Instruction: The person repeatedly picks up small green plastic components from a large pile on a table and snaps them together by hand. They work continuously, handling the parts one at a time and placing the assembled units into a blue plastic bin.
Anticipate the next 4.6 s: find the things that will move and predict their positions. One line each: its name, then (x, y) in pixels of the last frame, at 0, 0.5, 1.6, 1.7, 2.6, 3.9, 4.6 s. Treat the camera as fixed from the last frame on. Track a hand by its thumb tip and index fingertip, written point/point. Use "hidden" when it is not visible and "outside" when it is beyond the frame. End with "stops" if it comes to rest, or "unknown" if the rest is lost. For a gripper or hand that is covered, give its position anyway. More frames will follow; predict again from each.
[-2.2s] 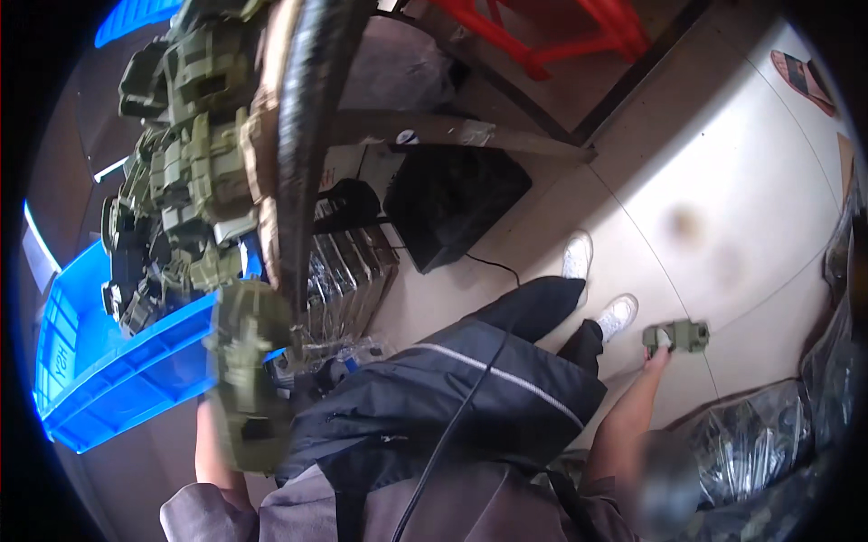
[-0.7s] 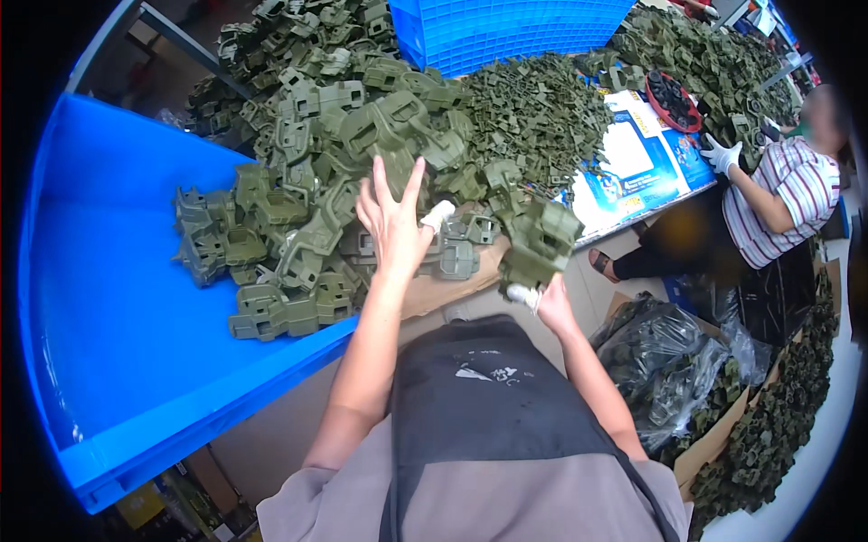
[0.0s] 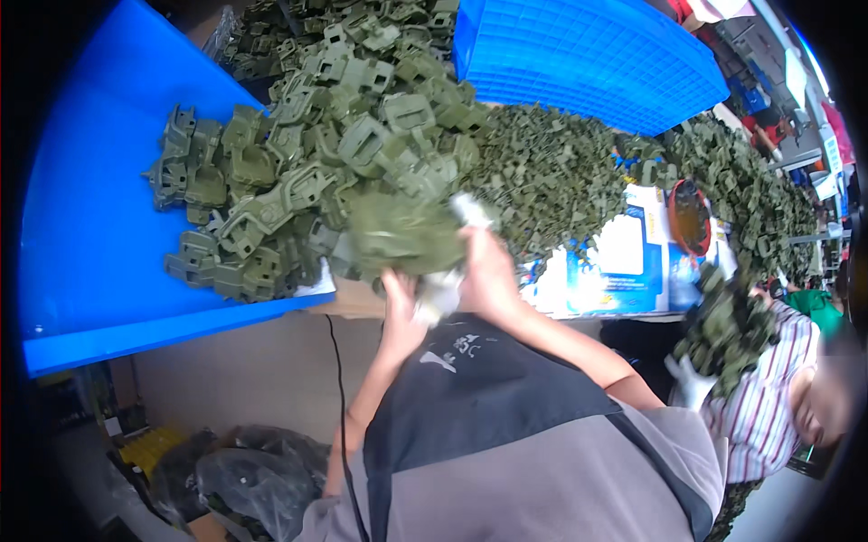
green plastic toy body half: (423, 237) (452, 172) (498, 135) (498, 135) (498, 135) (498, 135) (513, 158)
green plastic toy body half: (387, 233) (418, 190) (408, 236) (404, 239) (426, 263) (425, 292) (402, 219)
left hand: (429, 294)/(386, 250) (448, 255)/(388, 183) (403, 224)/(400, 203) (413, 230)/(404, 203) (449, 274)/(453, 230) (429, 240)/(435, 238) (384, 199)/(404, 188)
right hand: (444, 270)/(467, 227) (453, 243)/(467, 192) (549, 204)/(557, 197) (529, 211)/(538, 199) (491, 252)/(467, 230) (473, 318)/(462, 310) (509, 199)/(529, 157)

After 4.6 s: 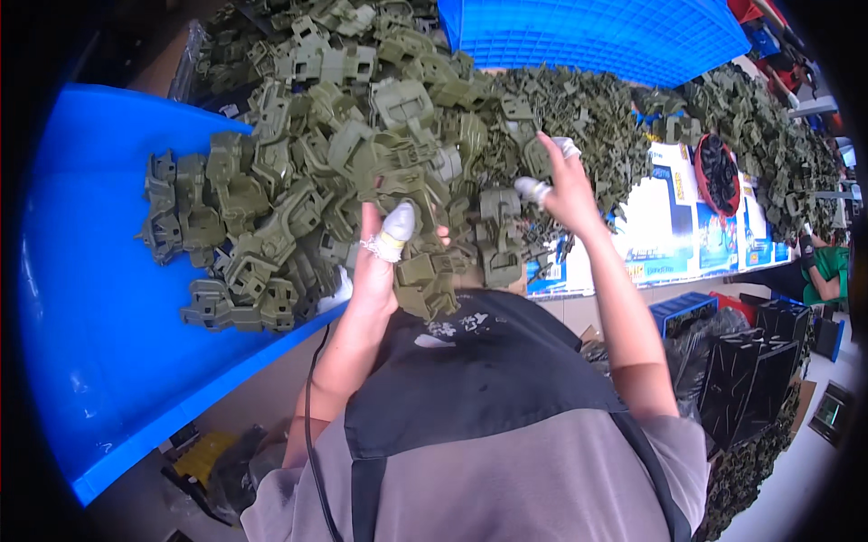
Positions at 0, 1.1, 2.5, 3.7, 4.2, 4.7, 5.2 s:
green plastic toy body half: (525, 138) (429, 241) (468, 288) (474, 268) (552, 269) (658, 187) (672, 153)
green plastic toy body half: (411, 228) (391, 214) (462, 296) (459, 271) (534, 282) (654, 190) (669, 154)
left hand: (387, 211)/(407, 191) (407, 227)/(389, 192) (449, 312)/(454, 231) (468, 284)/(427, 202) (463, 319)/(429, 221) (478, 281)/(437, 189) (345, 162)/(370, 119)
right hand: (526, 180)/(543, 132) (465, 273)/(449, 231) (515, 308)/(509, 267) (495, 284)/(506, 201) (567, 312)/(580, 233) (679, 234)/(672, 220) (565, 160)/(559, 139)

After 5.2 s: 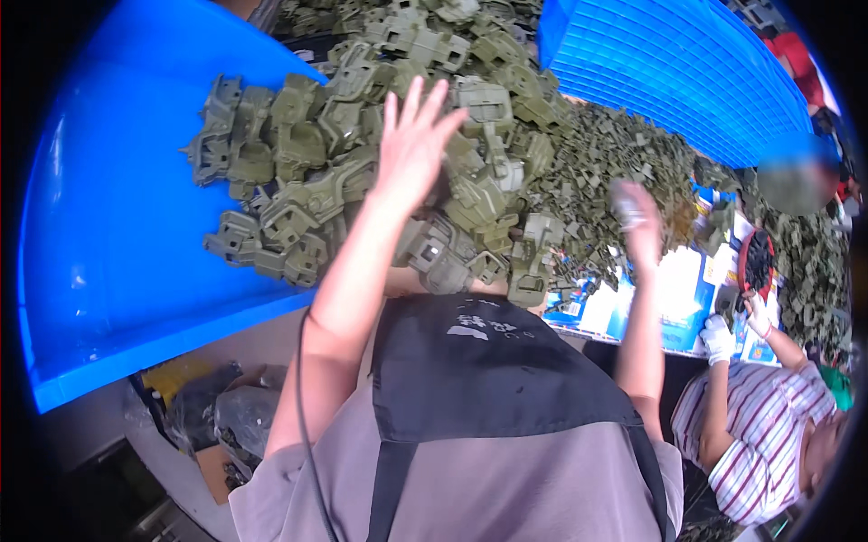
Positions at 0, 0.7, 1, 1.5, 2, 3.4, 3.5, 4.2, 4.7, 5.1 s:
green plastic toy body half: hidden (431, 245) (428, 237) (474, 254) (489, 281) (474, 287) (475, 293) (483, 309) (477, 309) (436, 225)
green plastic toy body half: hidden (533, 257) (549, 182) (549, 182) (549, 182) (549, 182) (549, 182) (549, 182) (549, 182) (550, 173)
left hand: (421, 140)/(459, 108) (434, 299)/(447, 248) (410, 239)/(449, 222) (469, 239)/(485, 223) (507, 295)/(525, 244) (476, 240)/(499, 255) (480, 245)/(501, 259) (510, 270)/(524, 275) (499, 276)/(506, 278) (412, 198)/(440, 187)
right hand: (624, 209)/(624, 187) (520, 313)/(546, 244) (549, 229)/(572, 192) (602, 279)/(615, 272) (557, 283)/(552, 263) (543, 368)/(535, 345) (542, 365)/(541, 341) (531, 351)/(504, 336) (515, 354)/(489, 341) (572, 214)/(568, 172)

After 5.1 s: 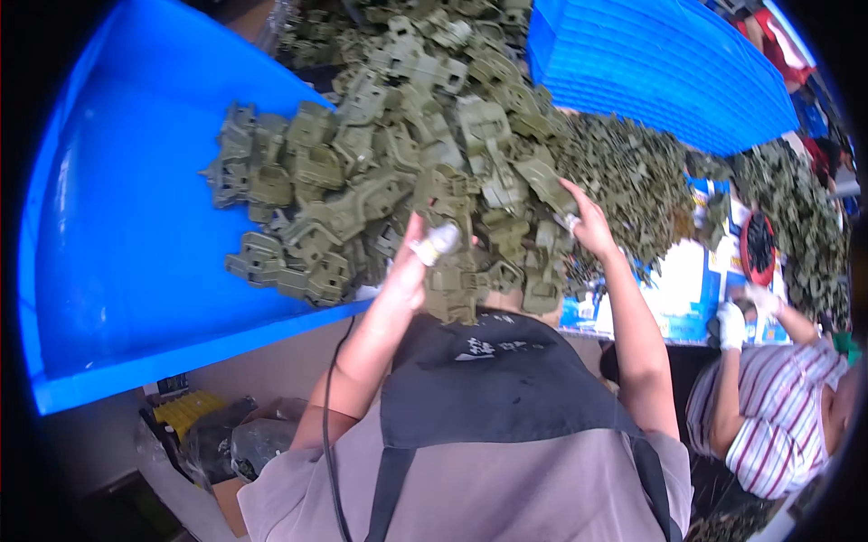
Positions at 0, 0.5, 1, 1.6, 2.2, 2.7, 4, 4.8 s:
green plastic toy body half: (448, 241) (481, 228) (530, 288) (493, 319) (498, 307) (499, 316) (571, 304) hidden
green plastic toy body half: (545, 183) (495, 247) (533, 282) (506, 316) (504, 306) (507, 312) (577, 294) hidden
green plastic toy body half: (491, 149) (491, 149) (491, 149) (491, 149) (491, 149) (491, 149) (491, 149) (469, 154)
left hand: (422, 218)/(447, 206) (497, 255)/(451, 203) (518, 289)/(526, 210) (486, 339)/(526, 296) (495, 361)/(494, 287) (492, 344)/(500, 285) (521, 318)/(517, 248) (469, 128)/(469, 108)
right hand: (570, 218)/(562, 179) (501, 294)/(515, 229) (548, 318)/(559, 265) (533, 339)/(524, 306) (495, 331)/(496, 276) (521, 332)/(497, 272) (579, 340)/(593, 299) (655, 215)/(649, 202)

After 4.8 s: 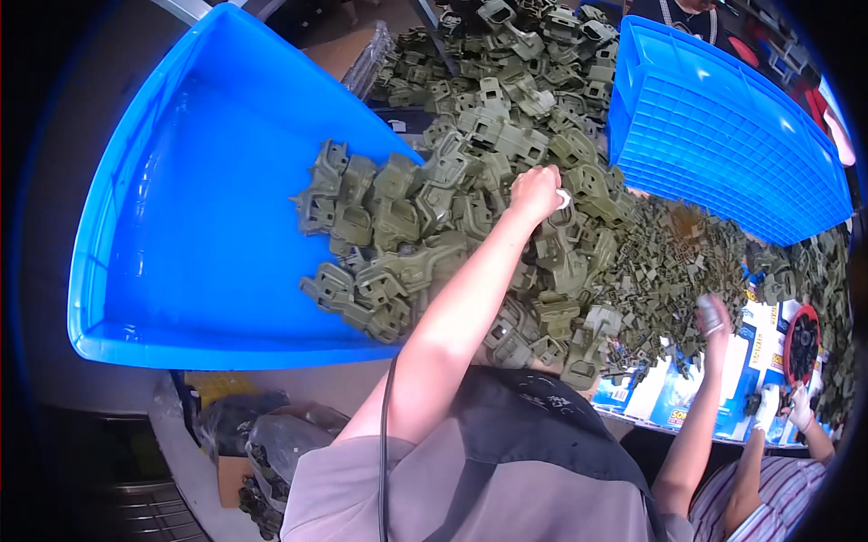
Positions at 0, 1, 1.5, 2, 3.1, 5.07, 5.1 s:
green plastic toy body half: (549, 224) (512, 298) (514, 296) (517, 314) (543, 353) (518, 318) (521, 316)
green plastic toy body half: hidden (559, 324) (606, 347) (618, 279) stops
left hand: (552, 199)/(555, 179) (504, 352)/(511, 310) (479, 334)/(492, 269) (497, 310)/(539, 302) (563, 373)/(581, 325) (527, 296)/(528, 280) (532, 295)/(532, 276)
right hand: (713, 311)/(710, 296) (527, 363)/(597, 312) (579, 389)/(626, 326) (676, 304)/(679, 287) (606, 358)/(595, 339) (593, 318)/(624, 289) (594, 312)/(627, 285)

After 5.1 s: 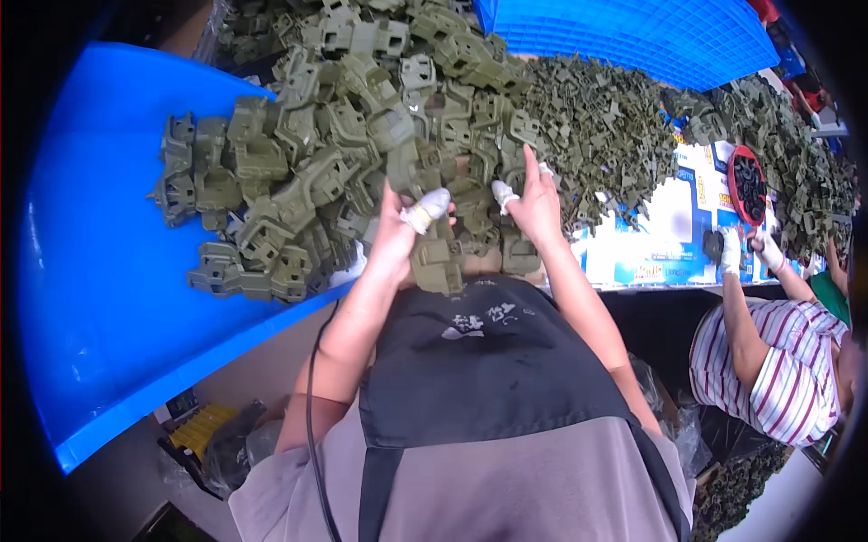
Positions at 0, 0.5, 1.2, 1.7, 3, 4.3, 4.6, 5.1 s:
green plastic toy body half: (425, 220) (442, 184) (494, 266) (449, 298) (433, 254) (683, 141) stops
green plastic toy body half: (521, 144) (471, 207) (501, 257) (473, 289) (471, 242) (688, 136) stops
green plastic toy body half: (519, 244) (519, 244) (519, 244) (519, 244) (519, 244) (519, 244) (529, 230) (540, 209)
green plastic toy body half: hidden hidden hidden hidden hidden (460, 201) (468, 203) (438, 209)
left hand: (427, 190)/(420, 172) (466, 213)/(427, 165) (498, 278)/(517, 207) (480, 306)/(498, 259) (495, 277)/(464, 183) (513, 210)/(525, 174) (517, 210)/(527, 171) (467, 269)/(428, 181)
right hand: (505, 189)/(531, 149) (489, 258)/(493, 201) (518, 285)/(516, 225) (517, 305)/(507, 269) (515, 257)/(540, 167) (669, 174)/(678, 159) (522, 258)/(536, 254) (492, 269)/(523, 194)

